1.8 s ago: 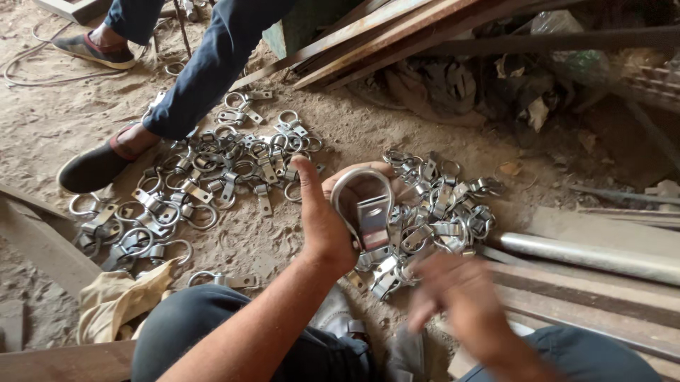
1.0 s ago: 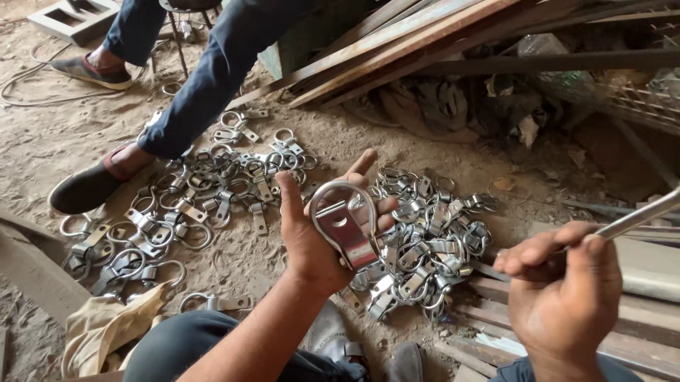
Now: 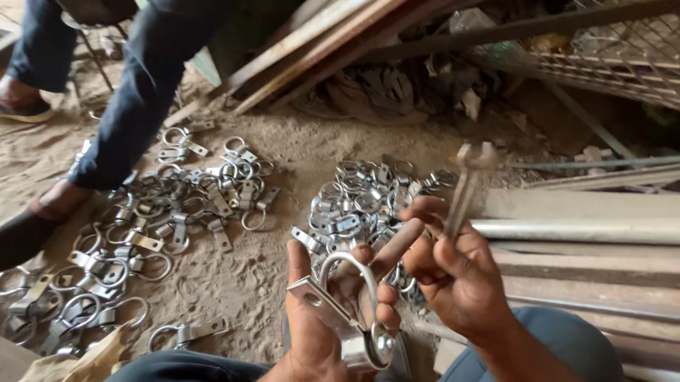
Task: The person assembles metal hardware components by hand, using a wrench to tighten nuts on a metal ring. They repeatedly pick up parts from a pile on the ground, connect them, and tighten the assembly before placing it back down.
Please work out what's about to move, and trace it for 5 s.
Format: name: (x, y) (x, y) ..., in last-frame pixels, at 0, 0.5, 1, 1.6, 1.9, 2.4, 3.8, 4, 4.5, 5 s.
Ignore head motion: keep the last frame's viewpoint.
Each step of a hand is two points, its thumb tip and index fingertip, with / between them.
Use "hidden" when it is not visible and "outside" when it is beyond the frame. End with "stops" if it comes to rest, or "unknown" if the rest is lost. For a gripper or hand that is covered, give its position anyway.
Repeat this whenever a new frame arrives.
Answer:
steel ring shackle with bracket: (348, 313) (350, 320) (349, 321) (344, 243) (323, 242) (307, 258) (328, 249) (331, 249) (335, 252) (345, 253)
open-ended steel wrench: (460, 205) (449, 219) (443, 227) (468, 220) (491, 212) (463, 222) (388, 260) (389, 265) (406, 261) (420, 256)
left hand: (289, 237)/(363, 257) (301, 255)/(361, 259) (301, 259)/(358, 264) (284, 194)/(359, 205) (254, 206)/(341, 201) (220, 219)/(321, 214) (282, 192)/(328, 195) (281, 198)/(328, 195) (284, 202)/(330, 191) (294, 207)/(333, 194)
right hand: (445, 241)/(421, 210) (418, 255)/(403, 234) (411, 258)/(401, 245) (468, 235)/(437, 236) (477, 237)/(456, 248) (445, 243)/(428, 246) (360, 300)/(368, 270) (364, 306)/(364, 275) (378, 304)/(385, 279) (392, 301)/(395, 285)

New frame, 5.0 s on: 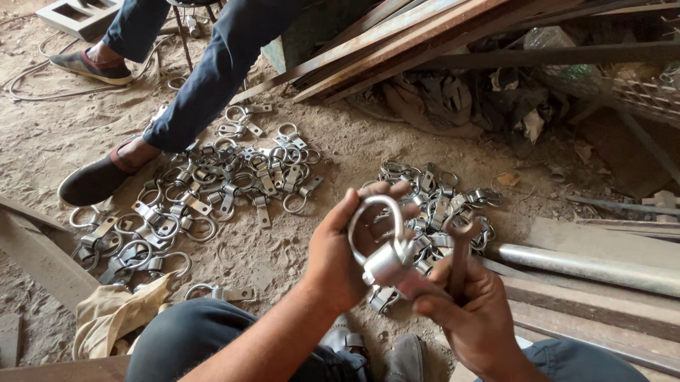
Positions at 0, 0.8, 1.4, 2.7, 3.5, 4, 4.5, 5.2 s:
steel ring shackle with bracket: (385, 246) (421, 222) (358, 230) (395, 241) (381, 238) (325, 208) (346, 220) (361, 236)
open-ended steel wrench: (459, 263) (493, 234) (429, 253) (463, 249) (420, 276) (399, 277) (395, 275) (477, 236)
left hand: (343, 194)/(381, 188) (353, 188)/(347, 176) (297, 175)/(362, 175) (416, 241)/(412, 226) (375, 204)/(387, 217) (274, 154)/(335, 173) (292, 164)/(357, 179) (309, 165)/(379, 195)
right hand: (424, 302)/(428, 287) (474, 264)/(466, 241) (404, 280)/(405, 272) (450, 264)/(435, 254) (411, 285)/(401, 260) (398, 288)/(390, 290) (422, 290)/(417, 283) (477, 256)/(457, 272)

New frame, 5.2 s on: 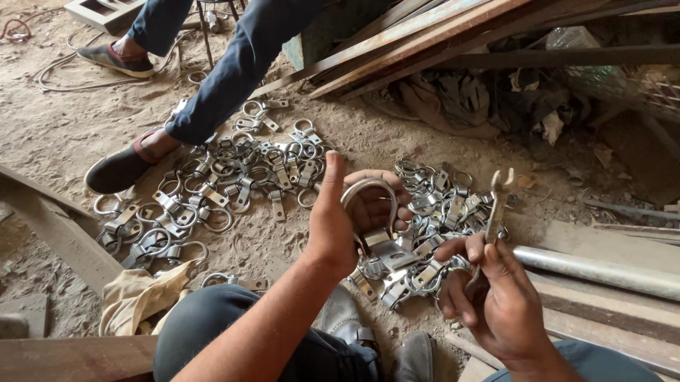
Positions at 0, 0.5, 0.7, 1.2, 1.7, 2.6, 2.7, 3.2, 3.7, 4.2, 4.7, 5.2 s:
steel ring shackle with bracket: (376, 225) (368, 210) (375, 216) (358, 217) (361, 217) (404, 231) (379, 219) (365, 206) (370, 212) (379, 210) (376, 207) (374, 209)
open-ended steel wrench: (492, 228) (452, 242) (439, 247) (411, 257) (528, 306) (432, 287) (401, 283) (576, 358) (454, 253) (425, 246) (420, 249) (420, 248)
left hand: (327, 155)/(395, 186) (302, 172)/(371, 172) (308, 179)/(378, 181) (298, 177)/(369, 179) (300, 173)/(369, 178) (391, 196)/(417, 208) (353, 174)/(401, 192) (303, 150)/(374, 168) (333, 155)/(378, 170) (348, 177)/(381, 172) (346, 160)/(376, 157) (338, 158)/(369, 159)
right hand: (491, 248)/(471, 262) (489, 274)/(476, 270) (461, 289)/(447, 282) (425, 287)/(421, 287) (475, 294)/(456, 288) (428, 289)/(426, 287) (418, 301)/(422, 302) (506, 299)/(498, 294) (457, 258)/(424, 253) (445, 259)/(424, 264) (433, 266)/(421, 257) (434, 265)/(423, 265)

